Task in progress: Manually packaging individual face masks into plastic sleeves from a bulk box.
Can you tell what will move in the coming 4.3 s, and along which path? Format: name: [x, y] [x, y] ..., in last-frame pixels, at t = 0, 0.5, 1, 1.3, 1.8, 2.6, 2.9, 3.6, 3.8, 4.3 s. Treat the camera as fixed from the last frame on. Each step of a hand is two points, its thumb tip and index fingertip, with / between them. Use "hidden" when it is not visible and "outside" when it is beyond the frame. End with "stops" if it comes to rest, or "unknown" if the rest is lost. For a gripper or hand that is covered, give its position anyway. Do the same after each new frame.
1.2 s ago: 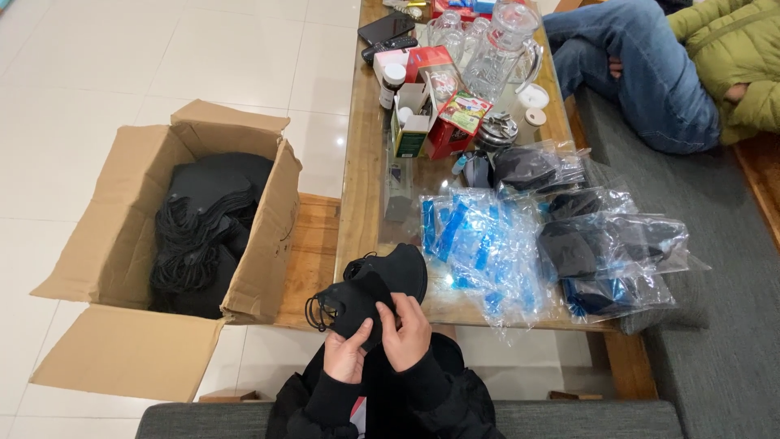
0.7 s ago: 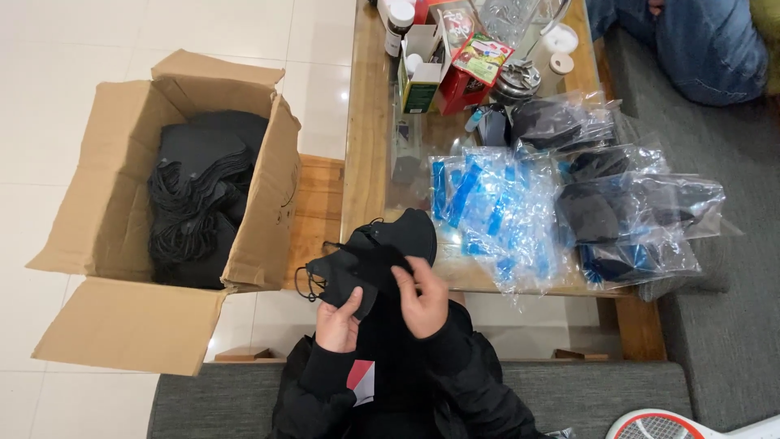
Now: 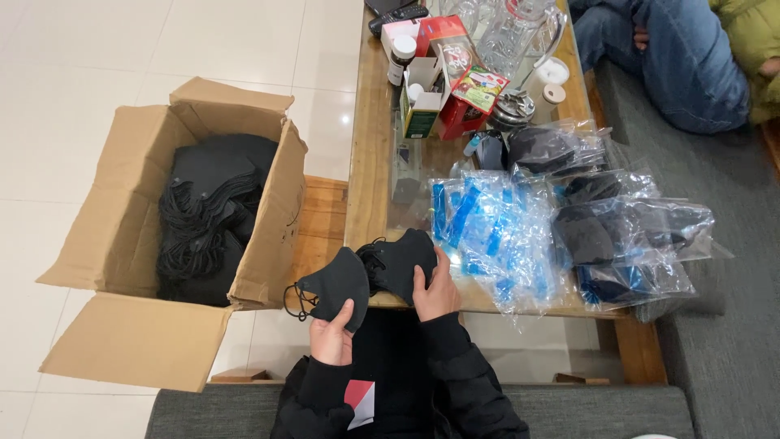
black face mask: [338, 287] [353, 286] [359, 288] [369, 293] [378, 291] [400, 263] [403, 262] [414, 259] stops
black face mask: hidden hidden hidden hidden [351, 297] [323, 288] [330, 288] [357, 290] [359, 292] [366, 291]
left hand: [349, 303]/[343, 287] [362, 305]/[360, 293] [368, 304]/[366, 290] [377, 305]/[380, 298] [379, 308]/[380, 300] [337, 302]/[329, 288] [342, 303]/[333, 287] [365, 308]/[359, 293] [368, 307]/[362, 295] [378, 305]/[373, 293]
right hand: [419, 267]/[437, 248] [419, 269]/[438, 247] [423, 268]/[438, 248] [391, 289]/[396, 268] [384, 298]/[392, 294] [416, 263]/[420, 267] [418, 268]/[427, 262] [417, 271]/[435, 249] [417, 270]/[424, 254] [389, 298]/[397, 276]

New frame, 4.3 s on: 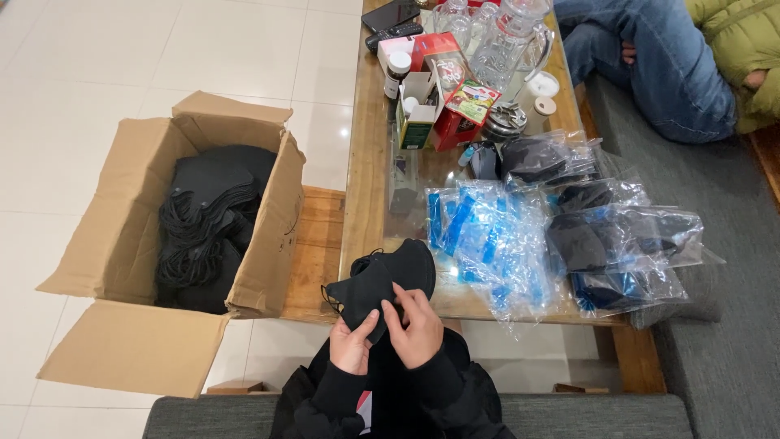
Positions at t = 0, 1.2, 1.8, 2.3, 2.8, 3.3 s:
black face mask: [363, 299] [379, 282] [400, 271] [404, 271] hidden hidden
left hand: [375, 313]/[371, 301] [374, 322]/[360, 309] [364, 317]/[355, 298] [368, 315]/[359, 296] [369, 314]/[360, 295] [377, 289]/[382, 236]
right hand: [386, 305]/[393, 284] [400, 289]/[408, 299] [419, 279]/[432, 262] [409, 283]/[436, 262] [401, 284]/[430, 271] [395, 293]/[408, 273]

